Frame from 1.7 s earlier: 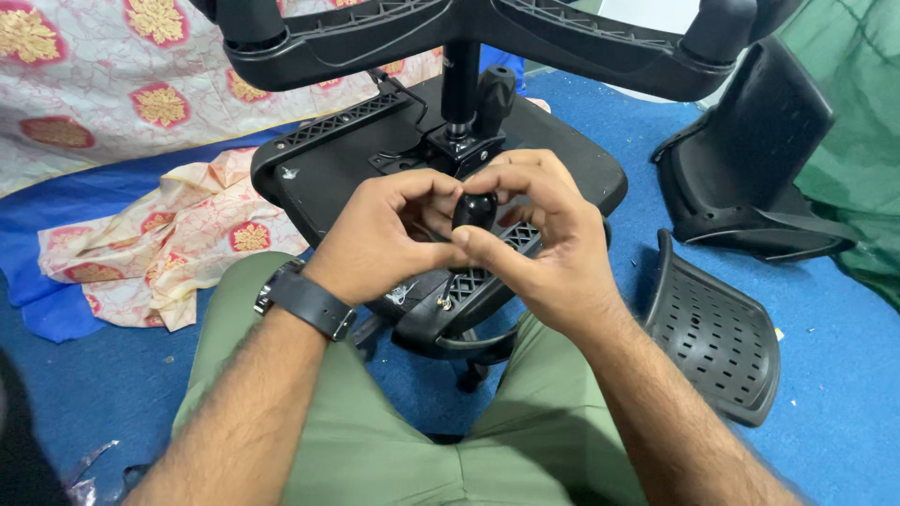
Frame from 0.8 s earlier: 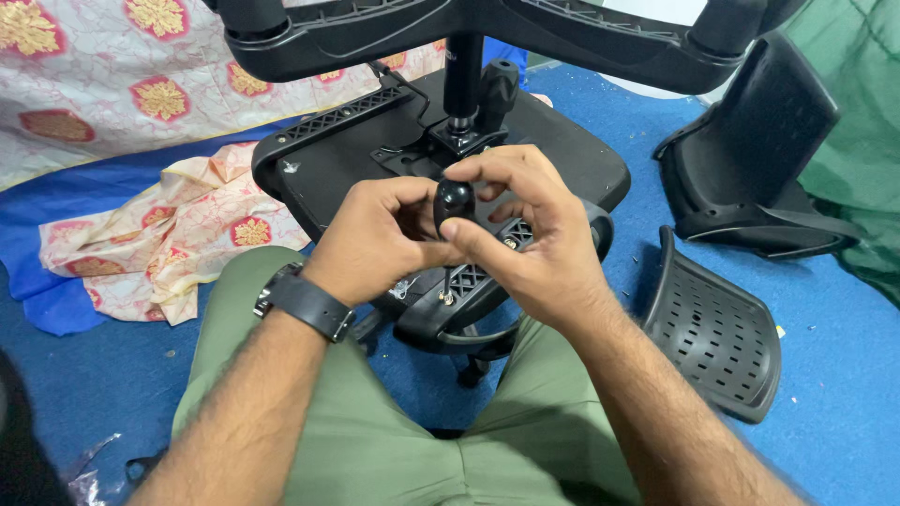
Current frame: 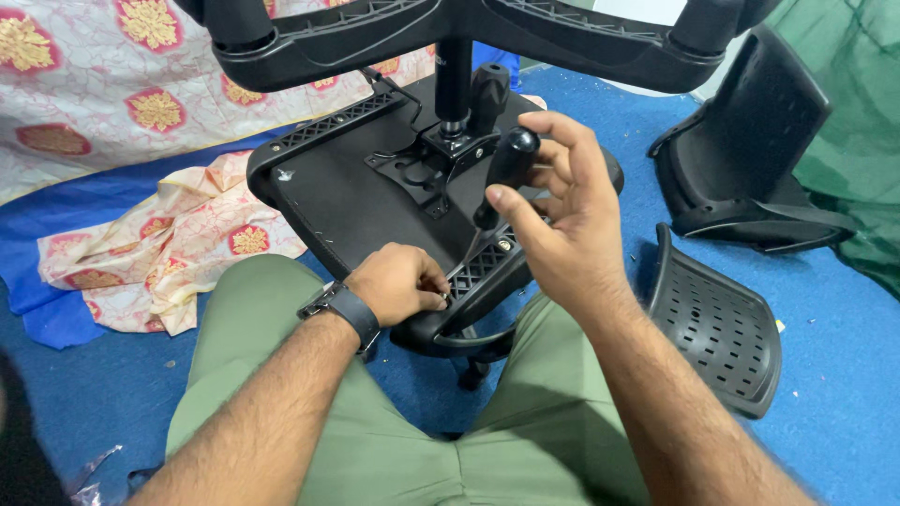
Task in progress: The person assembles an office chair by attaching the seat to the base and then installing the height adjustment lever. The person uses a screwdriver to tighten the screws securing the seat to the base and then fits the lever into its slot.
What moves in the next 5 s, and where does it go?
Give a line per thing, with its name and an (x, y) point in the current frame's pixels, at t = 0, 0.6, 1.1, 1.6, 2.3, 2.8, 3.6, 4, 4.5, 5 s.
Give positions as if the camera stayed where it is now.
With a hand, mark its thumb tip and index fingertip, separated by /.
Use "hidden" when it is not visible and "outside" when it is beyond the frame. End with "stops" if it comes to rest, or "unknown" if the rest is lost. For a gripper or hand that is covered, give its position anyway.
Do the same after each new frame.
black-handled screwdriver: (499, 190) (558, 173) (536, 188) (520, 189) (509, 196) (516, 196) (521, 190) (515, 190) (526, 199) (527, 198)
small metal screw: (446, 297) (432, 255) (429, 259) hidden hidden hidden hidden hidden hidden hidden
left hand: (439, 304)/(439, 288) (432, 262)/(432, 251) (430, 266)/(434, 248) (447, 259)/(453, 231) (513, 229)/(512, 195) (530, 227)/(495, 207) (513, 218)/(525, 179) (516, 227)/(513, 184) (527, 234)/(521, 197) (535, 233)/(520, 190)
right hand: (493, 197)/(525, 121) (552, 175)/(589, 109) (528, 193)/(555, 135) (508, 202)/(529, 147) (508, 199)/(504, 160) (519, 181)/(527, 154) (520, 177)/(532, 153) (515, 181)/(527, 156) (508, 186)/(532, 169) (515, 188)/(531, 167)

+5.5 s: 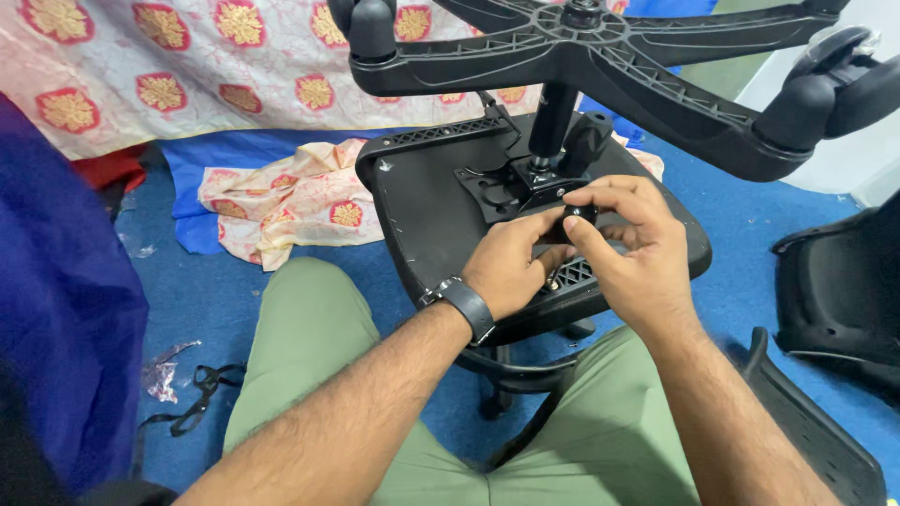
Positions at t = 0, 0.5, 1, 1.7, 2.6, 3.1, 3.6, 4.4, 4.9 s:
right hand: (569, 226)/(575, 200) (573, 227)/(587, 205) (578, 222)/(599, 201) (567, 218)/(582, 195) (558, 224)/(574, 197) (570, 218)/(584, 196) (565, 220)/(579, 198) (563, 216)/(582, 200) (572, 221)/(589, 199)

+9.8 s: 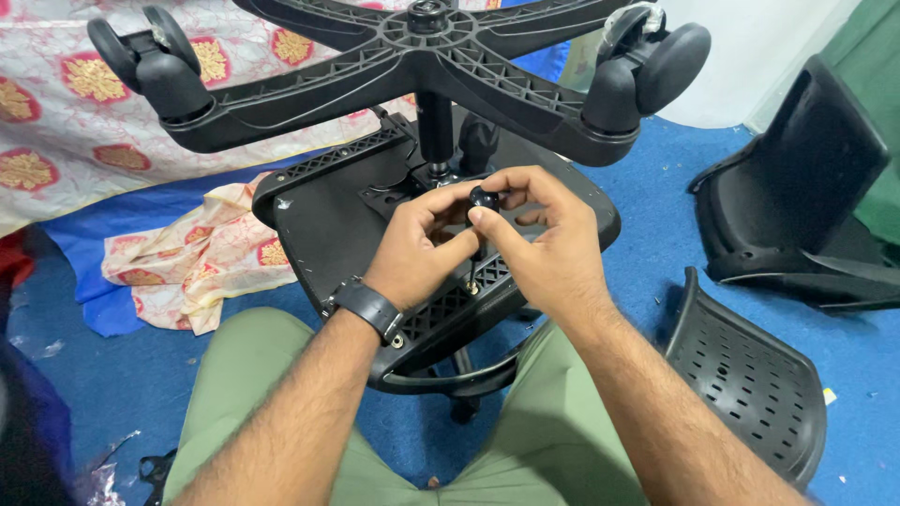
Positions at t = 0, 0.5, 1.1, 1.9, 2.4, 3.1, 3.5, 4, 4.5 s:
black-handled screwdriver: (481, 218) (484, 216) (483, 217) (489, 205) (488, 209) (488, 200) (484, 208) stops
left hand: (483, 232)/(490, 191) (479, 230)/(487, 187) (488, 221)/(480, 193) (485, 222)/(489, 182) (494, 225)/(487, 192) (482, 220)/(487, 180) (495, 228)/(490, 183) (488, 228)/(487, 186) (501, 235)/(489, 191)
right hand: (477, 219)/(485, 191) (479, 213)/(488, 188) (470, 218)/(483, 188) (485, 204)/(497, 176) (477, 213)/(493, 181) (484, 202)/(497, 170) (491, 206)/(488, 178) (473, 204)/(493, 175) (473, 211)/(491, 177)

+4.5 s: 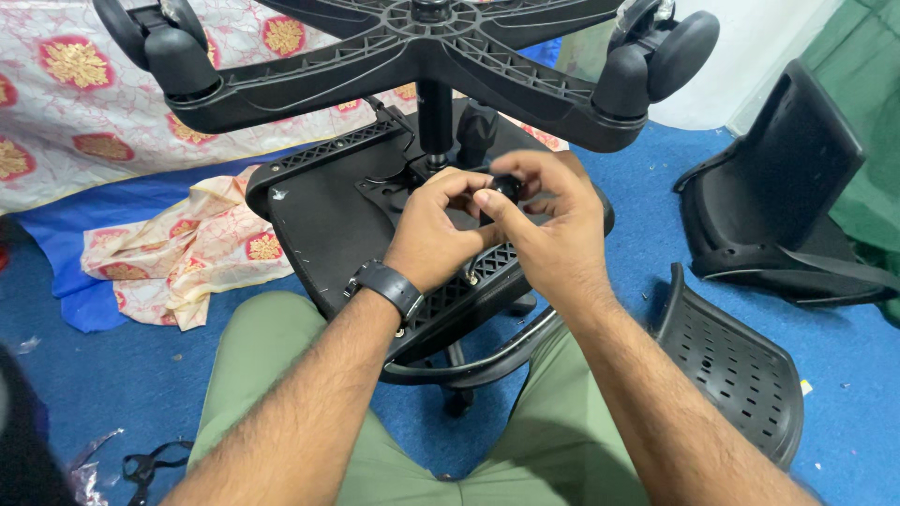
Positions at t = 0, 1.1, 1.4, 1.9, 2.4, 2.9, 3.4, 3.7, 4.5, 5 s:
left hand: (507, 227)/(497, 182) (497, 215)/(490, 184) (499, 213)/(494, 177) (496, 212)/(492, 172) (492, 210)/(498, 175) (500, 217)/(501, 174) (500, 218)/(494, 176) (504, 226)/(500, 178) (501, 220)/(490, 187) (503, 217)/(491, 184)
right hand: (483, 201)/(502, 167) (484, 201)/(495, 174) (497, 193)/(497, 167) (497, 193)/(504, 162) (501, 197)/(507, 166) (503, 195)/(508, 166) (499, 195)/(505, 167) (491, 194)/(503, 167) (483, 200)/(491, 170) (495, 207)/(495, 172)

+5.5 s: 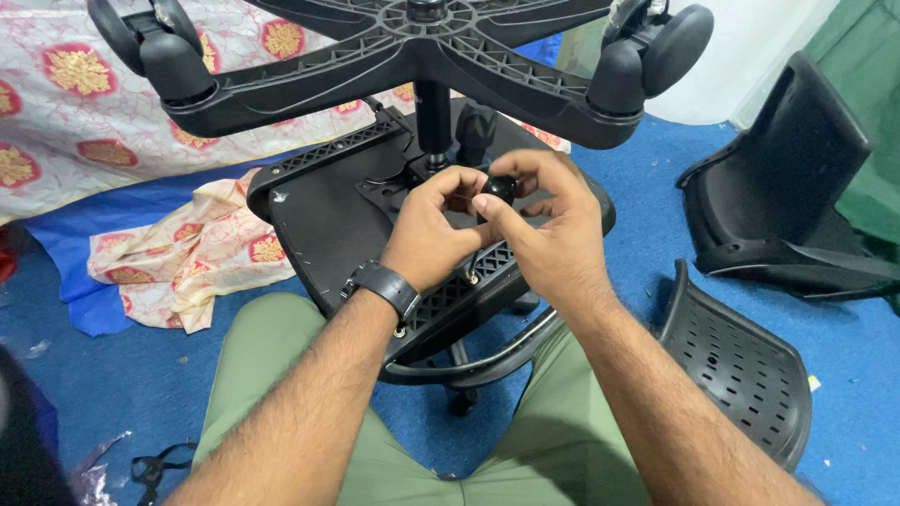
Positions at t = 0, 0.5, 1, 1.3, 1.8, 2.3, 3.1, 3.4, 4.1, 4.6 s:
left hand: (505, 222)/(494, 190) (503, 221)/(489, 185) (502, 220)/(490, 180) (499, 219)/(495, 181) (497, 219)/(492, 176) (499, 227)/(493, 181) (495, 215)/(502, 173) (487, 226)/(494, 175) (495, 213)/(490, 179) (491, 216)/(482, 185)
right hand: (480, 205)/(499, 168) (478, 202)/(495, 164) (486, 199)/(499, 167) (483, 201)/(495, 172) (489, 194)/(505, 168) (483, 201)/(500, 172) (496, 194)/(502, 160) (488, 193)/(492, 167) (483, 200)/(488, 169) (469, 208)/(473, 172)

